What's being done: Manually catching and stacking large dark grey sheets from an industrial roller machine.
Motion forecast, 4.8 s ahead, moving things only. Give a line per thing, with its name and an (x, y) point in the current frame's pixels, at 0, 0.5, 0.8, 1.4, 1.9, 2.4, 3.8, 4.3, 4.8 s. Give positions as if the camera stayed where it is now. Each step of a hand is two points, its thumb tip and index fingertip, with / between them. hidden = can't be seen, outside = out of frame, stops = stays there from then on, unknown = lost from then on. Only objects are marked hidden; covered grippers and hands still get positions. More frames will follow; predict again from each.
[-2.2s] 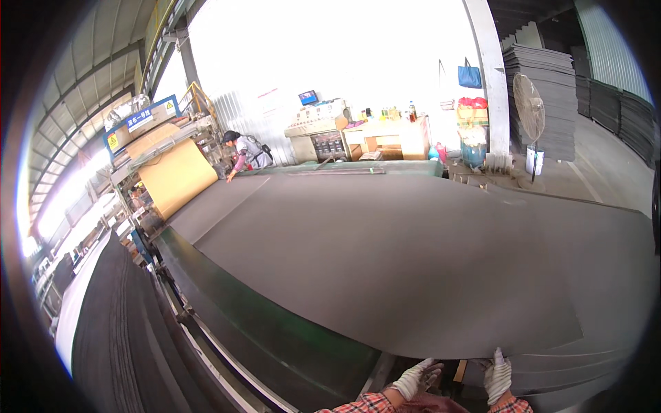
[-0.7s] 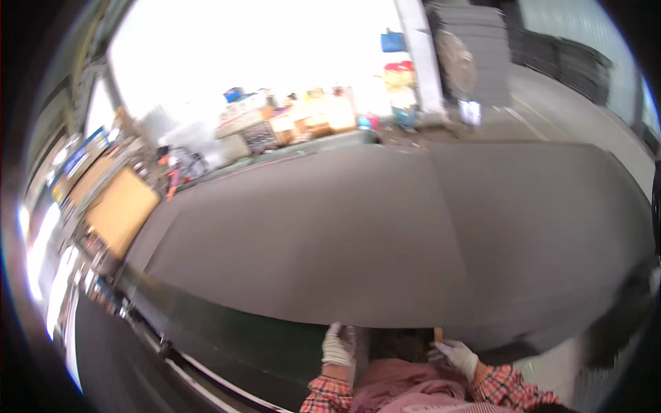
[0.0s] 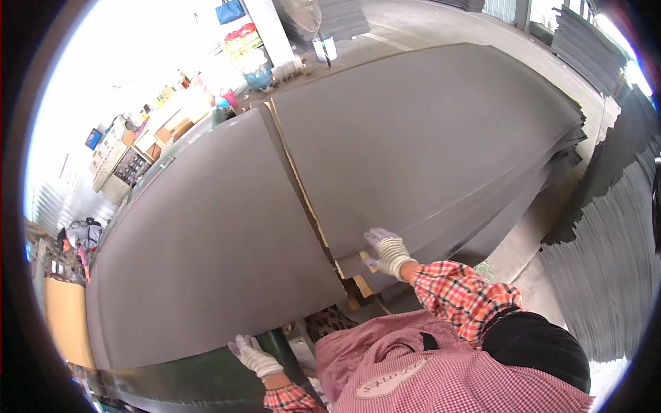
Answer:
large dark grey sheet: (196, 243) (97, 325) stops
large dark grey sheet: (429, 150) (416, 130) (416, 100) (443, 132) (423, 133) (258, 227) (221, 227) (192, 236) (175, 240)
left hand: (240, 339)/(237, 339) (333, 338)/(331, 331) (330, 333)/(329, 327) (387, 273)/(380, 262) (286, 274)/(292, 276) (221, 312)/(202, 314) (218, 342)/(219, 342) (212, 338)/(216, 336) (252, 307)/(258, 297)
right hand: (368, 261)/(371, 233) (356, 244)/(351, 232) (368, 174)/(370, 176) (383, 284)/(379, 274) (501, 204)/(500, 210) (433, 235)/(428, 238) (467, 169)/(455, 168) (419, 165)/(411, 162) (355, 189)/(354, 173)

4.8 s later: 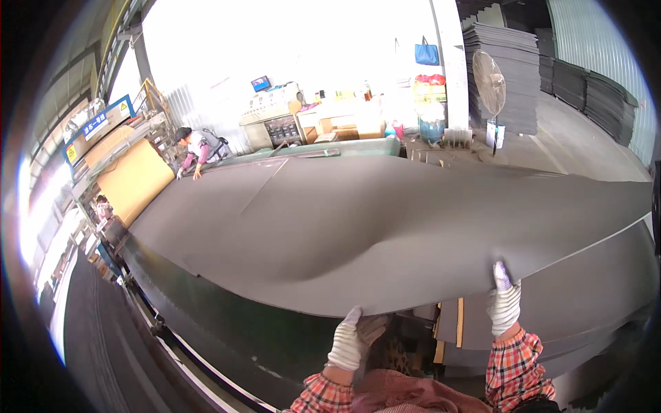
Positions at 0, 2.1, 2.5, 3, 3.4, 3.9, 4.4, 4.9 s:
large dark grey sheet: (398, 227) (356, 236) (367, 233) (358, 236) (375, 234) (366, 241) (319, 221) (209, 208)
large dark grey sheet: (578, 289) (578, 289) (578, 289) (578, 289) (578, 289) (578, 289) (586, 222) (552, 264)
left hand: (358, 310)/(365, 306) (332, 316)/(337, 313) (378, 320)/(383, 318) (352, 325)/(355, 326) (376, 325)/(377, 323) (326, 320)/(329, 323) (292, 307)/(288, 304) (455, 359)/(451, 350)
right hand: (498, 272)/(501, 260) (495, 309)/(495, 299) (460, 327)/(457, 308) (507, 321)/(496, 321) (457, 332)/(455, 327) (472, 352)/(485, 326) (551, 261)/(548, 257) (450, 359)/(450, 346)

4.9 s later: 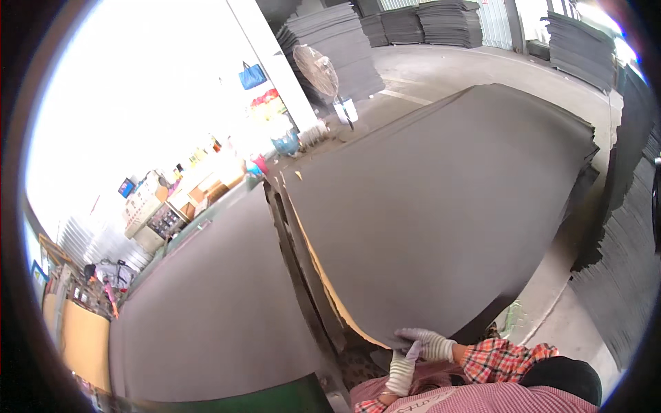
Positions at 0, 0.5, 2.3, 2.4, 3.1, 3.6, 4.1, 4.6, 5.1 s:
large dark grey sheet: (444, 212) (438, 213) (321, 267) (318, 268) (253, 291) (225, 297) (220, 300) (239, 304) (284, 283)
left hand: (417, 343)/(409, 335) (348, 338)/(334, 331) (299, 377)/(302, 372) (297, 378)/(300, 372) (265, 388)/(266, 384) (265, 373)/(266, 368) (281, 358)/(287, 352) (252, 378)/(256, 377) (302, 363)/(308, 362)
right hand: (412, 346)/(405, 335) (509, 271)/(506, 272) (493, 243)/(478, 242) (492, 242)/(476, 241) (422, 243)/(418, 222) (346, 274)/(334, 254) (365, 268)/(364, 264) (423, 268)/(407, 276) (366, 343)/(363, 327)

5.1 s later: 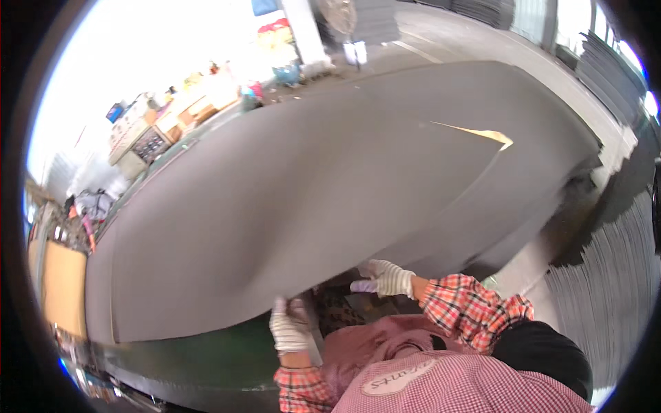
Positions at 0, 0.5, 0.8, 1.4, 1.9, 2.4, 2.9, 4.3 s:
large dark grey sheet: (279, 201) (252, 217) (229, 218) (96, 281) stops
large dark grey sheet: (527, 139) (527, 139) (527, 139) (457, 149) (429, 148) (333, 216) (316, 197) (258, 184)
left hand: (282, 299)/(288, 298) (233, 330)/(234, 326) (263, 315)/(255, 308) (398, 300)/(387, 280) (309, 243)/(305, 235) (232, 373)/(238, 367) (236, 328)/(241, 321) (243, 296)/(248, 288)
right hand: (357, 284)/(352, 266) (408, 269)/(407, 245) (417, 256)/(408, 241) (421, 253)/(421, 251) (542, 233)/(522, 230) (557, 230)/(538, 220) (524, 214)/(512, 214) (427, 152)/(424, 155)

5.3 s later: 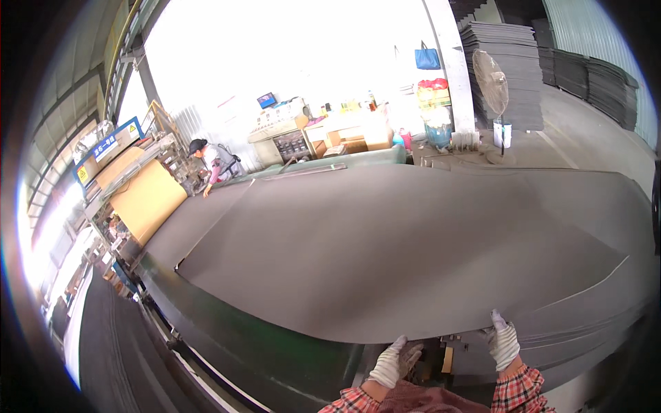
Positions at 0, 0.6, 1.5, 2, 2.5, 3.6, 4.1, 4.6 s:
large dark grey sheet: (387, 248) (449, 251) (356, 242) (207, 233) stops
large dark grey sheet: (604, 217) (604, 217) (560, 251) (561, 259) (558, 248) (441, 254) (424, 251) (393, 246)
left hand: (403, 338)/(408, 338) (406, 340)/(413, 341) (285, 323)/(289, 328) (438, 373)/(437, 357) (420, 289)/(416, 283) (334, 336)/(336, 334) (317, 323)/(320, 323) (383, 325)/(390, 322)
right hand: (502, 316)/(497, 310) (474, 330)/(468, 330) (501, 306)/(502, 297) (484, 347)/(482, 350) (597, 349)/(591, 360) (577, 327)/(565, 323) (569, 297)/(571, 286) (500, 308)/(506, 292)

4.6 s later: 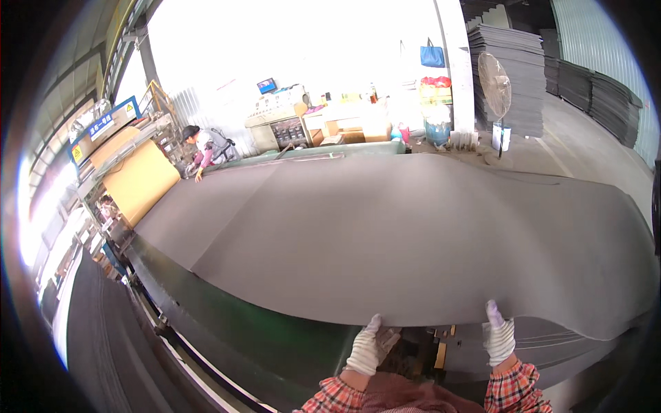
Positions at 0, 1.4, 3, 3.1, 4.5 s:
large dark grey sheet: (398, 237) (373, 235) (314, 231) (307, 218) (307, 218)
large dark grey sheet: hidden (600, 248) (559, 249) (557, 266) (425, 258)
left hand: (380, 318)/(386, 315) (386, 330)/(390, 330) (320, 330)/(318, 324) (429, 360)/(427, 352) (304, 326)/(305, 322)
right hand: (500, 307)/(505, 291) (520, 321)/(512, 319) (524, 289)/(520, 292) (498, 334)/(495, 339) (546, 340)/(537, 333)

